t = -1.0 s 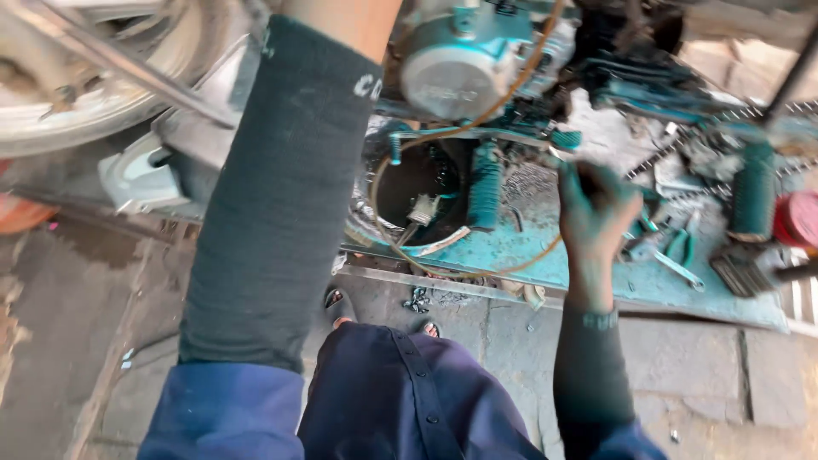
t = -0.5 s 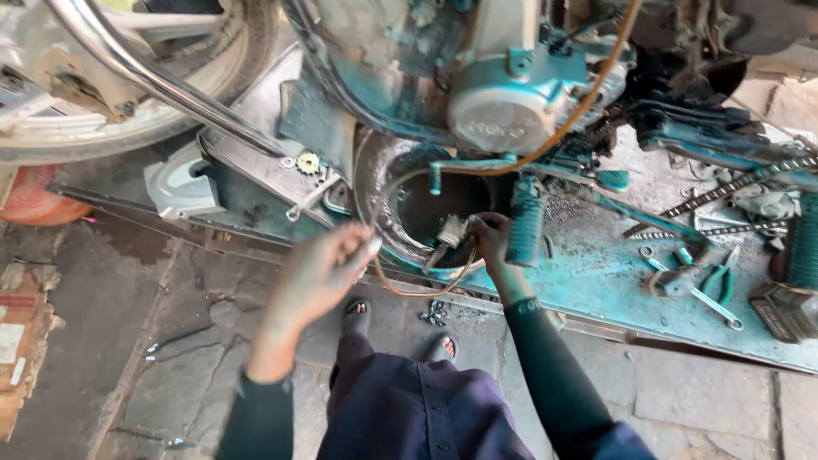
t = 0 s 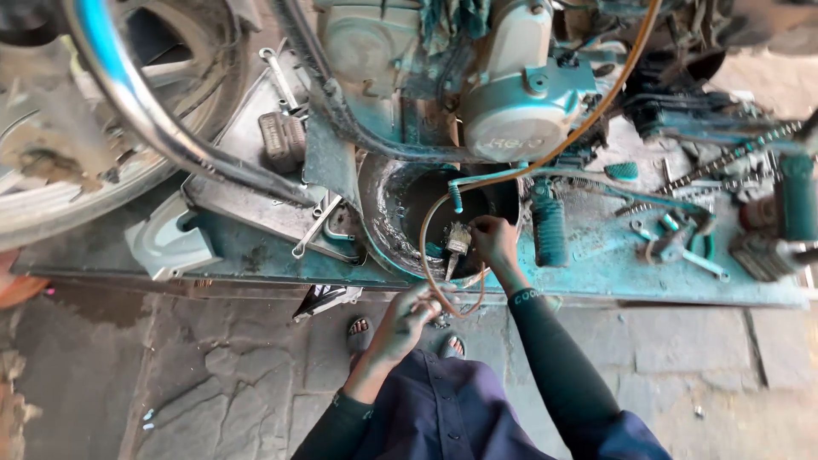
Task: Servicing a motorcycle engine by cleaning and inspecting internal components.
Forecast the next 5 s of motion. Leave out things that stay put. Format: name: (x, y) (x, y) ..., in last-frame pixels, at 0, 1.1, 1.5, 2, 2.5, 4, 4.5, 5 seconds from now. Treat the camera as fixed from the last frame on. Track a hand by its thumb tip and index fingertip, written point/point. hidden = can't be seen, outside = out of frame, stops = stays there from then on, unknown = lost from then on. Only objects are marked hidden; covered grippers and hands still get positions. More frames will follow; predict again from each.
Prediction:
orange fuel hose: (505, 176) (469, 179) (479, 171) (475, 178) (465, 186) (456, 187) hidden hidden
left hand: (437, 301)/(447, 289) (389, 257)/(397, 267) (395, 251)/(404, 265) (404, 250)/(415, 265) stops
right hand: (472, 226)/(474, 222) (481, 297)/(476, 274) outside outside outside outside outside outside

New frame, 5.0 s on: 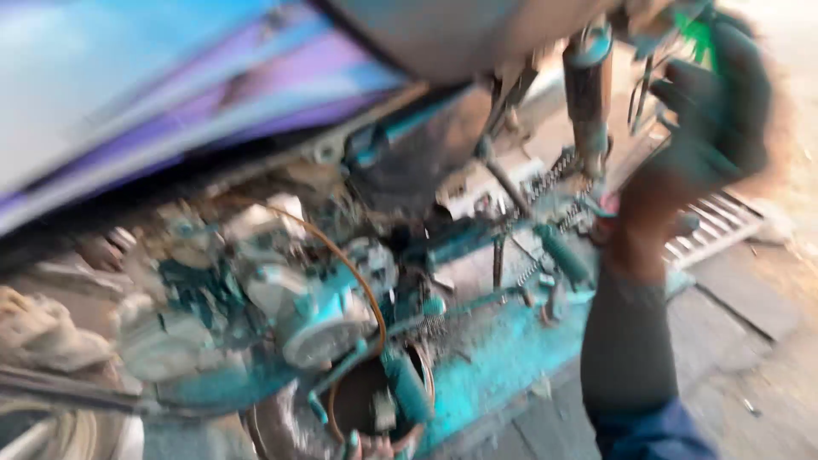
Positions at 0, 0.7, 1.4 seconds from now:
green-handled screwdriver: (697, 34) (531, 376) (506, 402)
right hand: (685, 77)/(719, 39) (570, 421)/(563, 406) (207, 239)/(175, 215)

